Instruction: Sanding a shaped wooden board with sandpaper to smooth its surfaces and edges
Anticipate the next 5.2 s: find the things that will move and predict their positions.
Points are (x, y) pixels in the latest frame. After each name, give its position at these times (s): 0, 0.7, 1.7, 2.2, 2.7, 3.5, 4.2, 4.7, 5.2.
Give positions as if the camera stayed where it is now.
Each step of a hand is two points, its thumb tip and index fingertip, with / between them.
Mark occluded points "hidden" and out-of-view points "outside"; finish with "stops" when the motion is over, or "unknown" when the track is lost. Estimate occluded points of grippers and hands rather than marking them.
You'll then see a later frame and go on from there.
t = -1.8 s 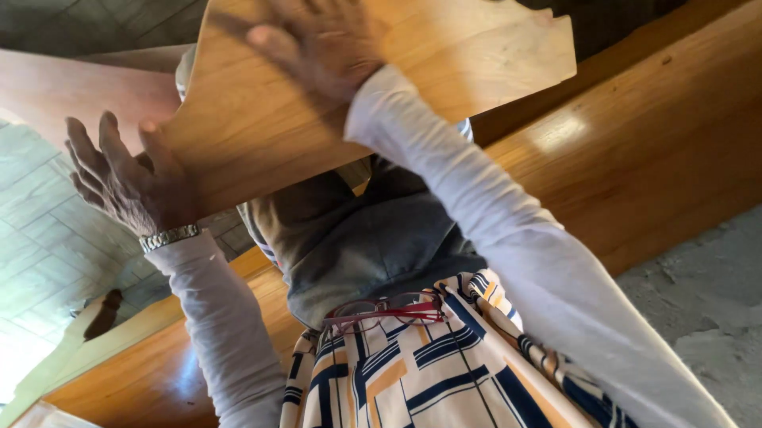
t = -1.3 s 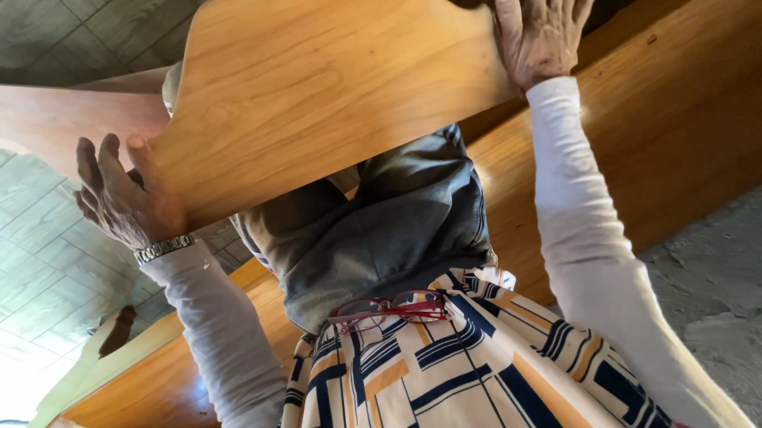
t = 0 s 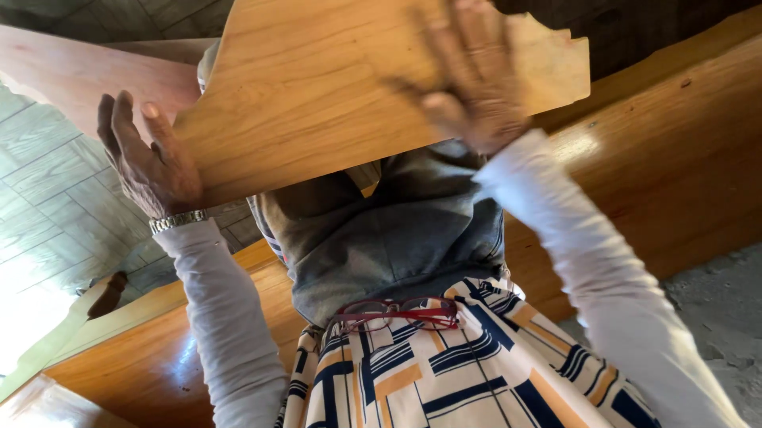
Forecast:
shaped light wooden board: (363, 77) (347, 69) (347, 82) (360, 81) (351, 78) (338, 82) (305, 103) (302, 115) (286, 131)
left hand: (149, 109)/(125, 92) (142, 110)/(120, 92) (155, 115)/(115, 101) (156, 109)/(116, 95) (139, 104)/(105, 91) (129, 118)/(101, 96) (71, 159)/(71, 116) (60, 171)/(71, 118) (39, 223)/(84, 141)
right hand: (420, 115)/(399, 59) (420, 23)/outside unknown

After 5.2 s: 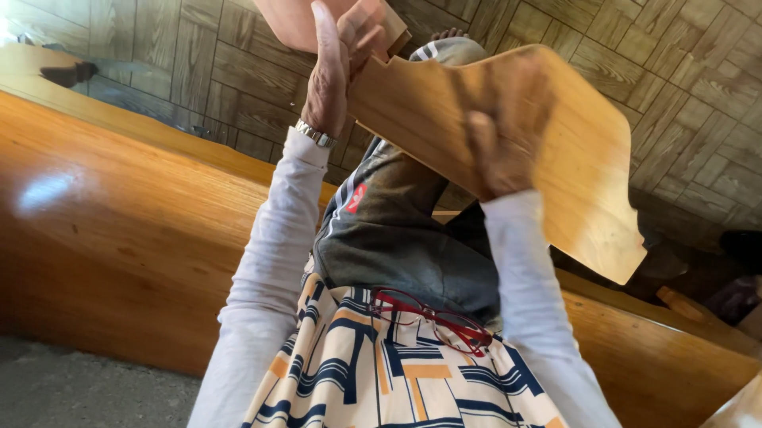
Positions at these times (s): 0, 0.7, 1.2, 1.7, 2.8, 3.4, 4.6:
shaped light wooden board: (522, 140) (523, 147) (505, 138) (525, 140) (542, 144) (545, 147) (548, 153)
left hand: (316, 12)/outside (342, 12)/outside outside (286, 53)/(300, 63) (488, 95)/(485, 41) (415, 58)/(395, 4) (423, 65)/(423, 28)
right hand: (476, 118)/(509, 68) (643, 234)/(682, 228) (454, 142)/(489, 91) (268, 86)/(286, 11) (636, 200)/(678, 203) (392, 25)/outside (545, 101)/(589, 74)

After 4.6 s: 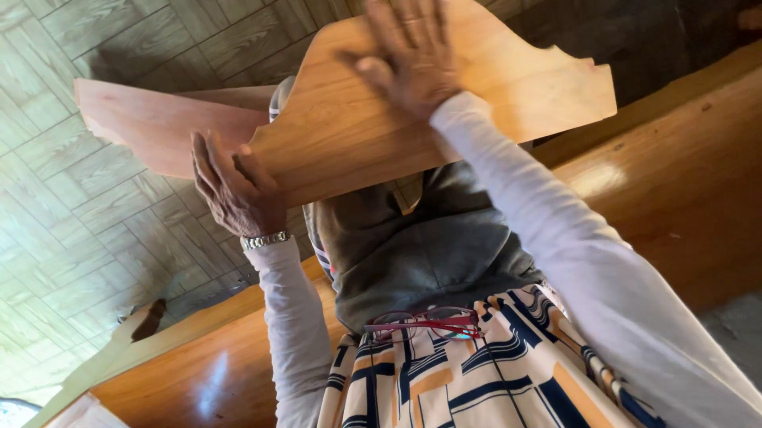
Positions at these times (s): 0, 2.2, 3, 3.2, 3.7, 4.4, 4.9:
shaped light wooden board: (402, 95) (415, 101) (396, 102) (394, 96) (427, 102) (393, 98) (368, 96)
left hand: (238, 152)/(210, 134) (252, 150)/(227, 137) (239, 155)/(210, 143) (231, 161)/(202, 145) (254, 148)/(207, 135) (238, 160)/(203, 145) (230, 159)/(208, 152)

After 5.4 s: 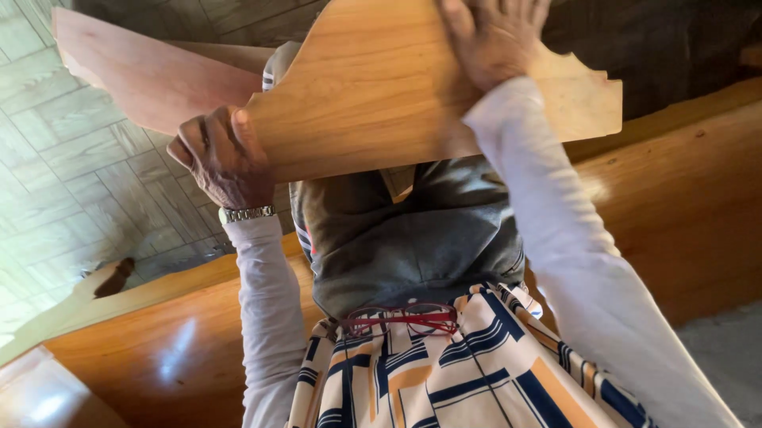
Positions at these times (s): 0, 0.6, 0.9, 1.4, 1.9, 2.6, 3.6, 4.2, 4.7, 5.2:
shaped light wooden board: (407, 81) (404, 78) (391, 79) (388, 80) (389, 80) (340, 97) (362, 87) (350, 97) (306, 117) (340, 98)
left hand: (235, 114)/(233, 117) (229, 119)/(226, 121) (223, 119)/(218, 119) (216, 119)/(212, 124) (218, 109)/(215, 117) (170, 127)/(194, 120) (175, 124)/(197, 109) (122, 145)/(183, 108) (120, 196)/(167, 132) (129, 222)/(188, 166)
right hand: (447, 7)/outside (546, 48)/(584, 2) (386, 16)/outside (185, 94)/(186, 62) outside (410, 56)/outside (340, 44)/outside (508, 82)/(524, 20) (242, 138)/(214, 65) (129, 192)/(80, 136)

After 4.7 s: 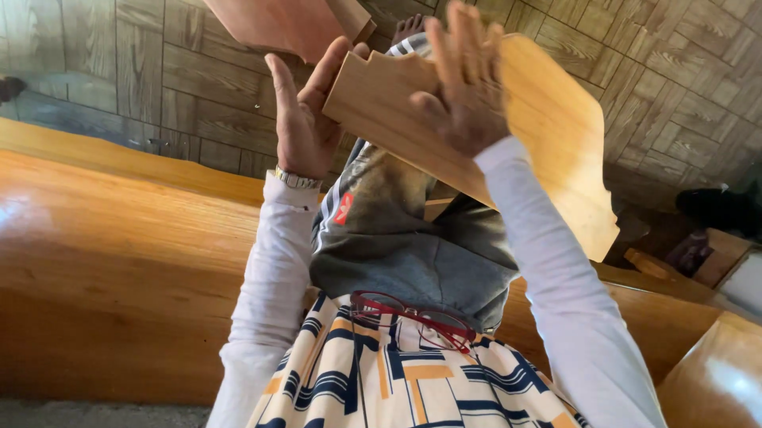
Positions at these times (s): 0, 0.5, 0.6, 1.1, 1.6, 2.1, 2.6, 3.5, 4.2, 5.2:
shaped light wooden board: (498, 128) (520, 131) (528, 130) (541, 135) (523, 133) (520, 131) (535, 140) (539, 139) (543, 149) (519, 147)
left hand: (270, 62)/(348, 38) (258, 94)/(346, 85) (267, 93)/(321, 59) (373, 90)/(353, 59) (343, 69)/(355, 55) (225, 101)/(276, 71) (339, 83)/(327, 11) (464, 99)/(447, 26) (434, 100)/(404, 22) (559, 124)/(578, 78)
right hand: (414, 98)/(433, 21) (256, 59)/outside (268, 73)/outside (567, 164)/(601, 124) (573, 194)/(609, 163) (316, 128)/(314, 39) (372, 135)/(384, 66) (533, 124)/(579, 103) (371, 24)/outside (574, 200)/(610, 184)

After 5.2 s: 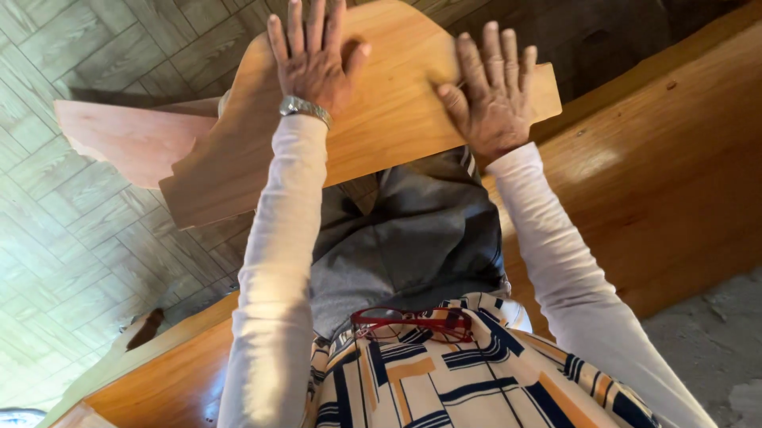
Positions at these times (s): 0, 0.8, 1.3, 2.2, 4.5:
shaped light wooden board: (351, 101) (378, 107) (410, 95) (414, 130) (425, 95)
piece of reddish-brown sandpaper: hidden (543, 78) (567, 85) (542, 176) (573, 68)
left hand: (366, 45)/outside (314, 41)/(270, 50) (312, 130)/(241, 100) (473, 133)/(507, 80) (396, 106)/(323, 85)
right hand: (438, 90)/(463, 37) (578, 12)/(559, 2) (605, 22)/(560, 25) (587, 141)/(550, 116) (634, 16)/(646, 5)

